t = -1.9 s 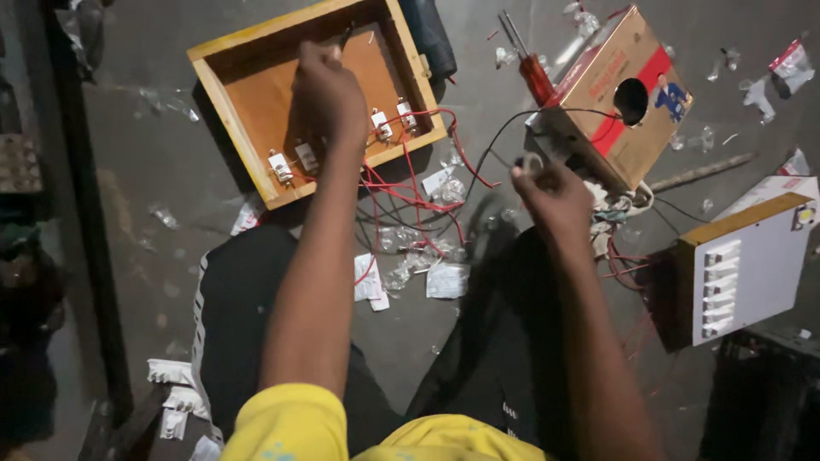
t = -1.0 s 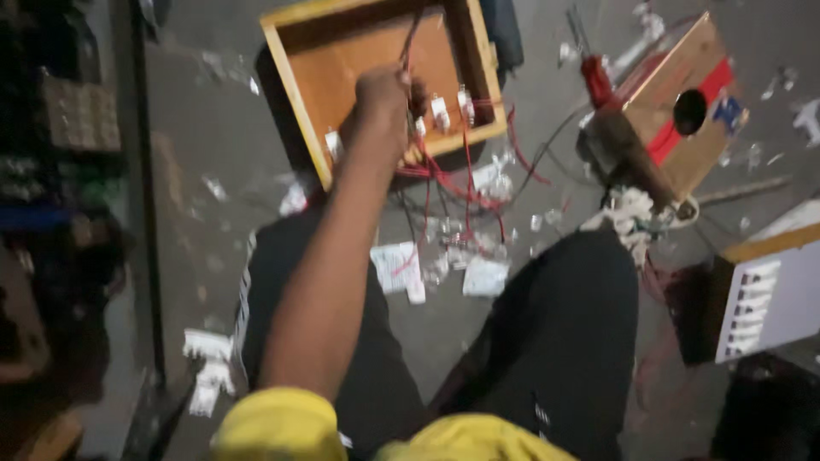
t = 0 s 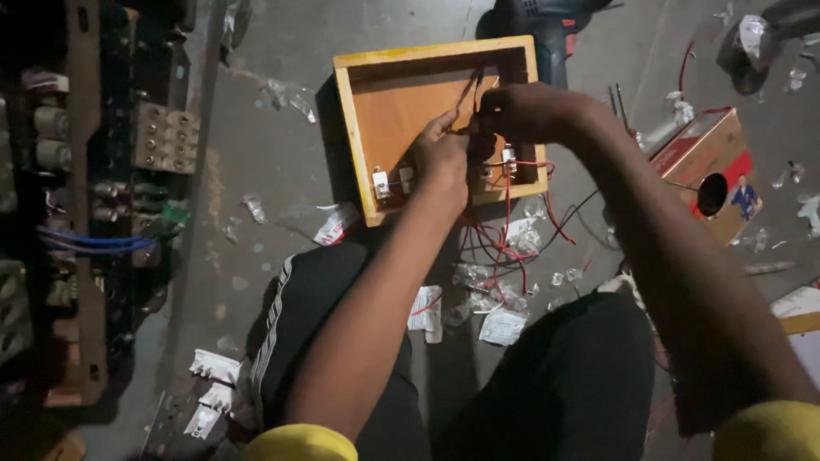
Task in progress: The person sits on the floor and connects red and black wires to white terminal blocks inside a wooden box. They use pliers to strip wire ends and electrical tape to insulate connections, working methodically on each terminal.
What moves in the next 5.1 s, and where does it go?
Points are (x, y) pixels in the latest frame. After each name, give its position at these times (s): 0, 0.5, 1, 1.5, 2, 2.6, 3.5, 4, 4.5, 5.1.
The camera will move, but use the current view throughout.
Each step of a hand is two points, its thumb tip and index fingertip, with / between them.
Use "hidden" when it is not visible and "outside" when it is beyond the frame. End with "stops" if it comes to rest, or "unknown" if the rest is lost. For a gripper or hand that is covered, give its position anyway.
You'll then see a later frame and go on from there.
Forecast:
black electrical tape roll: (491, 113) (508, 121) (471, 94) (523, 115) (524, 108) (494, 78) (530, 115) (486, 84) (531, 106) (512, 120)
left hand: (467, 140)/(457, 115) (480, 125)/(476, 119) (461, 134)/(465, 127) (477, 123)/(487, 127) (491, 119)/(485, 119) (461, 122)/(475, 125) (486, 115)/(480, 113) (472, 130)/(481, 122) (496, 116)/(483, 123) (480, 109)/(475, 107)
right hand: (495, 129)/(492, 125) (514, 130)/(498, 118) (507, 84)/(493, 79) (519, 113)/(516, 89) (510, 128)/(516, 88) (502, 94)/(499, 67) (506, 124)/(524, 93) (495, 66)/(500, 46) (512, 120)/(519, 90) (503, 132)/(497, 124)

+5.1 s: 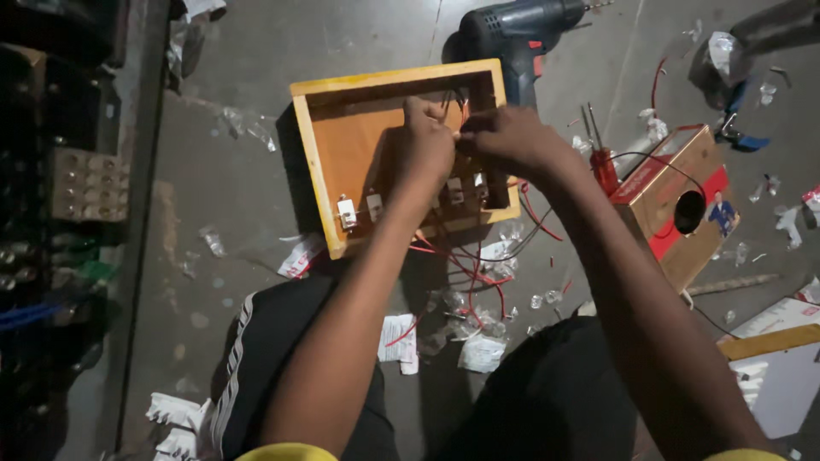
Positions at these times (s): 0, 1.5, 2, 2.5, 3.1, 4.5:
black electrical tape roll: (479, 132) (598, 143) stops
blue-handled pliers: (734, 127) (777, 119) hidden hidden outside (520, 407)
bunch of red and black wires: (448, 246) (443, 227) (436, 232) (446, 243) (457, 254) (441, 277)
left hand: (447, 121)/(442, 119) (463, 122)/(449, 103) (455, 136)/(436, 125) (448, 138)/(447, 142) (451, 204)/(451, 200) (476, 308)/(475, 310)
right hand: (471, 145)/(465, 136) (785, 134)/(789, 117) unknown

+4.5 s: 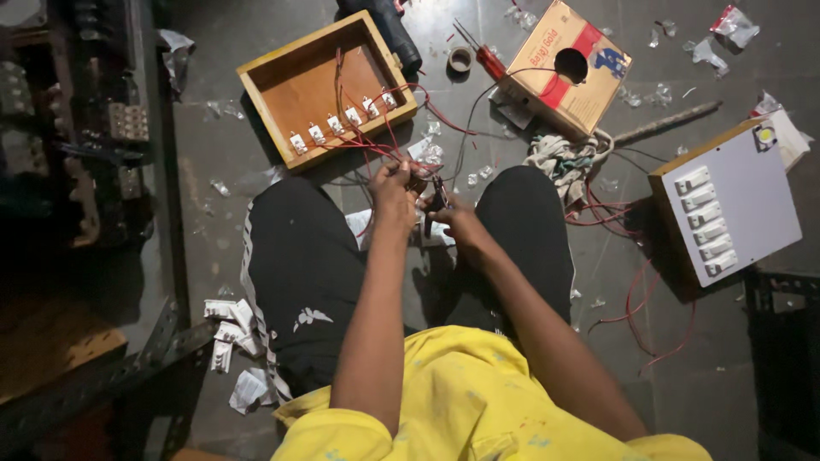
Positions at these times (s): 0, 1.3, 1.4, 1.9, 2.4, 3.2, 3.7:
blue-handled pliers: (441, 199) (495, 197) (509, 204) (489, 173) (424, 62) (435, 115) (408, 66)
bunch of red and black wires: (378, 147) (381, 154) (395, 158) (378, 134) (367, 145) (375, 129) (384, 141)
wooden box with white terminal blocks: (328, 90) (328, 90) (328, 90) (328, 90) (328, 90) (328, 90) (331, 67)
left hand: (406, 162)/(407, 164) (406, 185)/(392, 190) (385, 157)/(353, 166) (387, 129)/(390, 138) (383, 164)/(384, 172) (386, 147)/(386, 152) (392, 154)/(401, 165)
right hand: (435, 215)/(432, 199) (492, 209)/(495, 179) (504, 210)/(507, 175) (480, 177)/(487, 156) (413, 73)/(412, 69) (421, 129)/(432, 114) (394, 61)/(409, 66)

